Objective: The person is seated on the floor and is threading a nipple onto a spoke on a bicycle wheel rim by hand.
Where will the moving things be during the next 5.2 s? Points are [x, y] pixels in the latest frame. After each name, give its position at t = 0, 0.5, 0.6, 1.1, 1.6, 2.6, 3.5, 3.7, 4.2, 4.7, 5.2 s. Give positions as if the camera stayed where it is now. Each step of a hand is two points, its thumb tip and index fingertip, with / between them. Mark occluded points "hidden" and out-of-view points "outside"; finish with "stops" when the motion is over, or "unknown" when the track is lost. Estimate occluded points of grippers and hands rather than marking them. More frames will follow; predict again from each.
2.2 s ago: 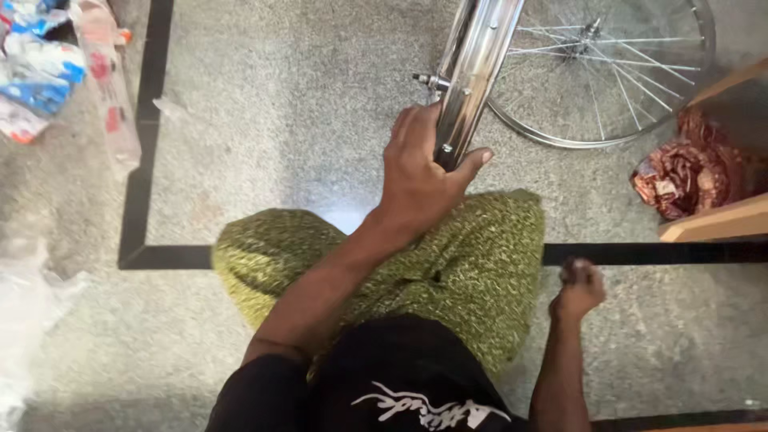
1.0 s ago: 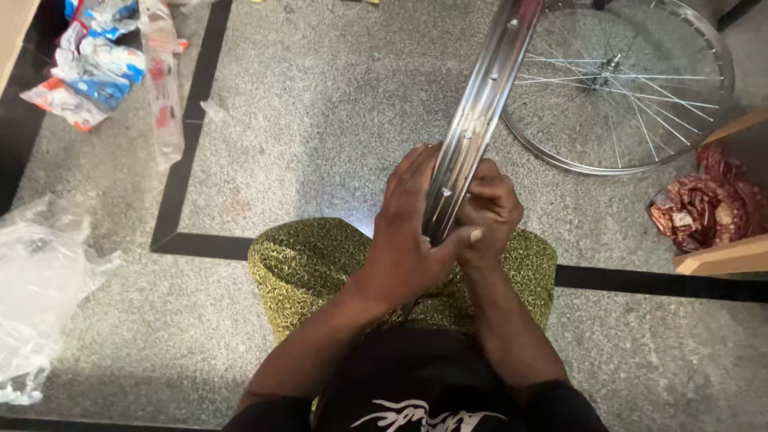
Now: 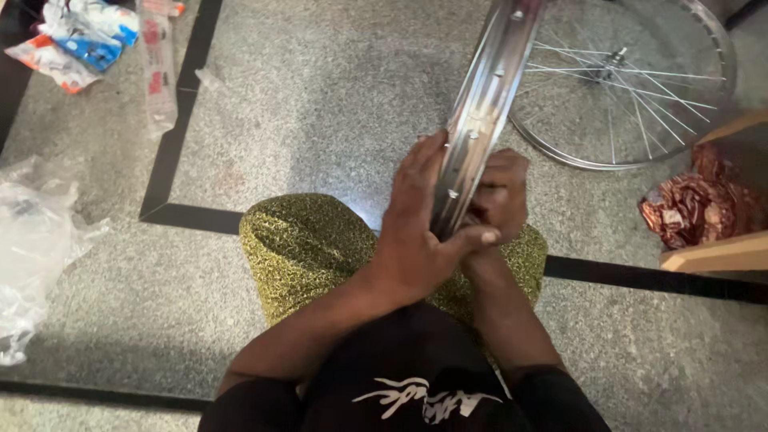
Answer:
chrome spoked bicycle wheel: [482, 118] [467, 117] [462, 109] [443, 106] [425, 105] [461, 110] [474, 116] [472, 119] [482, 119] [473, 116] [475, 126]
left hand: [492, 241]/[442, 149] [467, 246]/[426, 158] [463, 233]/[413, 142] [455, 224]/[396, 132] [445, 211]/[387, 122] [472, 227]/[418, 132] [479, 237]/[425, 145] [477, 239]/[427, 148] [487, 242]/[433, 150] [471, 235]/[426, 145] [468, 248]/[428, 170]
right hand: [456, 203]/[460, 192] [447, 160]/[451, 147] [447, 157]/[446, 147] [424, 158]/[430, 155] [409, 177]/[417, 157] [457, 208]/[448, 189] [436, 181]/[439, 161] [443, 204]/[437, 176] [463, 217]/[462, 199] [462, 167]/[454, 158] [470, 183]/[470, 171]

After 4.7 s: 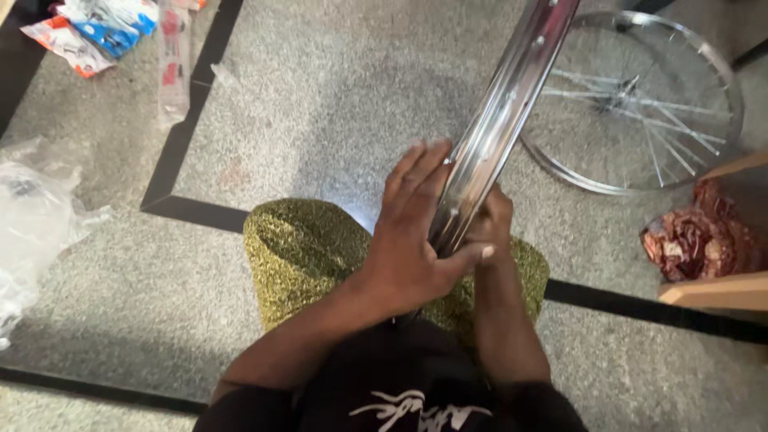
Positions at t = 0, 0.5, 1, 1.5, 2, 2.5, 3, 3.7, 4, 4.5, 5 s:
chrome spoked bicycle wheel: [494, 130] [499, 142] [490, 146] [464, 132] [474, 133] [480, 132] [472, 128] [486, 137] [472, 137] [481, 137] [483, 138]
left hand: [488, 252]/[449, 157] [484, 266]/[450, 183] [436, 243]/[442, 194] [428, 199]/[433, 149] [467, 240]/[435, 157] [483, 246]/[453, 157] [479, 248]/[434, 157] [492, 270]/[444, 165] [477, 263]/[433, 170] [430, 249]/[435, 205] [436, 239]/[424, 178]
right hand: [477, 180]/[468, 170] [487, 198]/[488, 186] [476, 231]/[477, 218] [440, 213]/[439, 195] [435, 213]/[437, 187] [440, 228]/[459, 200] [454, 234]/[437, 203] [471, 220]/[476, 203] [430, 231]/[430, 214] [449, 190]/[456, 172] [468, 203]/[462, 184]

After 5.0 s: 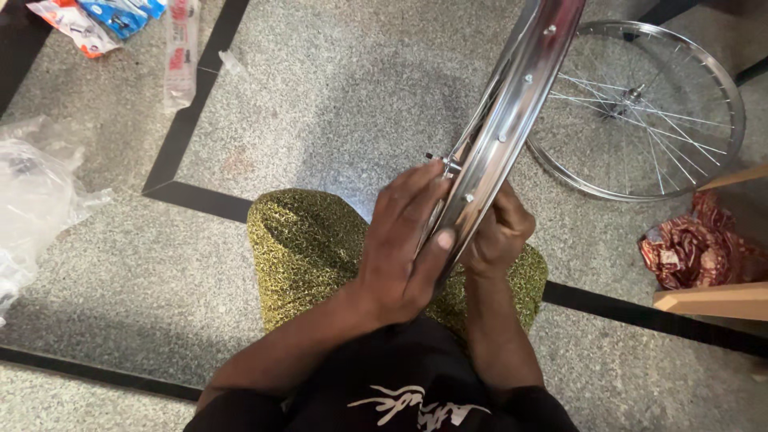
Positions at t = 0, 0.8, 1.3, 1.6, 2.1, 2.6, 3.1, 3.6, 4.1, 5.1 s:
chrome spoked bicycle wheel: [500, 137] [514, 138] [501, 131] [502, 128] [493, 134] [517, 143] [519, 144] [509, 131] [551, 130] [509, 141]
left hand: [451, 233]/[443, 173] [504, 258]/[464, 153] [488, 253]/[458, 161] [499, 262]/[467, 166] [491, 257]/[454, 166] [507, 269]/[475, 174] [505, 269]/[473, 172] [516, 228]/[475, 133] [530, 256]/[507, 156] [463, 222]/[465, 176]
right hand: [479, 201]/[474, 182] [451, 204]/[466, 175] [477, 237]/[465, 197] [464, 213]/[472, 190] [461, 218]/[452, 198] [473, 247]/[466, 239] [479, 218]/[461, 182] [483, 199]/[480, 186] [488, 217]/[495, 186] [471, 212]/[475, 203]

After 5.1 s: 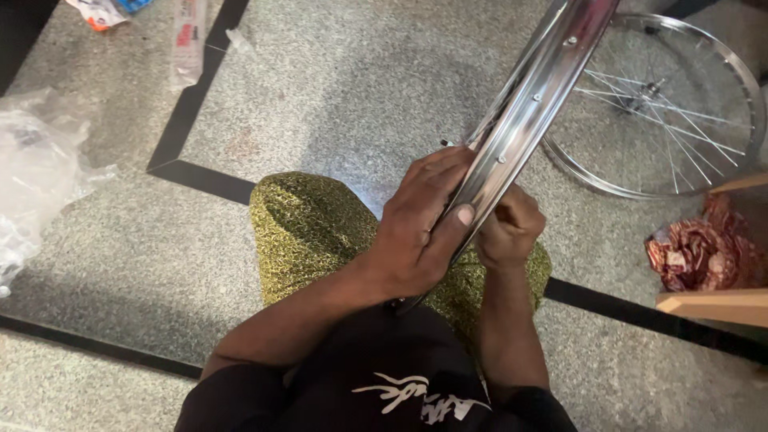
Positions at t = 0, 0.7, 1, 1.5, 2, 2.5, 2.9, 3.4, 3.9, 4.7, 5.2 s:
chrome spoked bicycle wheel: [518, 130] [528, 125] [530, 122] [510, 118] [498, 136] [496, 126] [508, 126] [504, 130] [494, 120] [511, 110] [503, 114]
left hand: [465, 211]/[470, 163] [507, 234]/[479, 144] [514, 235]/[487, 134] [490, 221]/[471, 138] [471, 275]/[454, 178] [485, 246]/[455, 145] [493, 242]/[469, 138] [491, 236]/[462, 135] [492, 232]/[463, 136] [503, 233]/[470, 128] [496, 237]/[460, 133]
right hand: [475, 203]/[480, 193] [503, 214]/[490, 187] [500, 209]/[480, 186] [492, 188]/[484, 178] [482, 195]/[481, 181] [486, 212]/[482, 197] [486, 235]/[475, 212] [476, 213]/[471, 208] [484, 205]/[475, 180] [469, 196]/[474, 168] [470, 186]/[469, 169]

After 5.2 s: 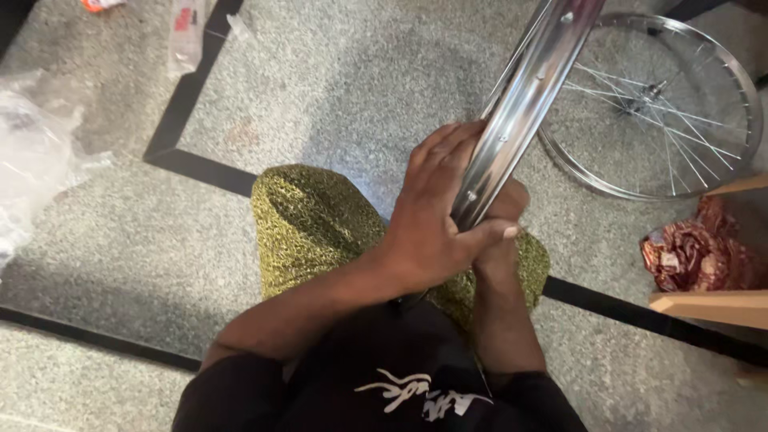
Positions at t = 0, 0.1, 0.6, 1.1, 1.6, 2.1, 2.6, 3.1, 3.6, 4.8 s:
chrome spoked bicycle wheel: [517, 113] [511, 113] [503, 123] [509, 129] [494, 129] [512, 118] [522, 115] [497, 117] [516, 119] [525, 110]
left hand: [509, 237]/[476, 131] [507, 237]/[472, 130] [459, 189]/[470, 142] [449, 228]/[453, 173] [465, 174]/[479, 126] [496, 236]/[466, 139] [512, 243]/[478, 130] [495, 231]/[459, 127] [508, 246]/[474, 136] [510, 235]/[481, 130]
right hand: [480, 185]/[478, 166] [468, 195]/[460, 170] [453, 183]/[472, 184] [470, 190]/[467, 170] [462, 195]/[462, 181] [476, 204]/[460, 163] [478, 162]/[492, 149] [460, 179]/[466, 157] [457, 172]/[468, 148] [487, 164]/[478, 149]

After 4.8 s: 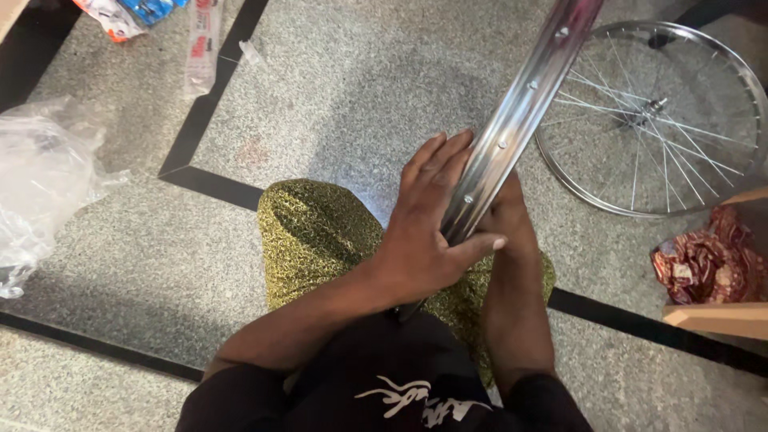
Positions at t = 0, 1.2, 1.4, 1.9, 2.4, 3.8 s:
chrome spoked bicycle wheel: [512, 125] [519, 131] [509, 130] [519, 133] [519, 135] [473, 140]
left hand: [498, 245]/[467, 144] [506, 253]/[481, 157] [494, 242]/[476, 148] [494, 244]/[487, 153] [493, 251]/[483, 164] [467, 240]/[441, 160]
right hand: [480, 177]/[472, 164] [479, 213]/[485, 208] [484, 215]/[492, 208] [477, 205]/[491, 195] [476, 204]/[471, 182] [462, 225]/[461, 217]

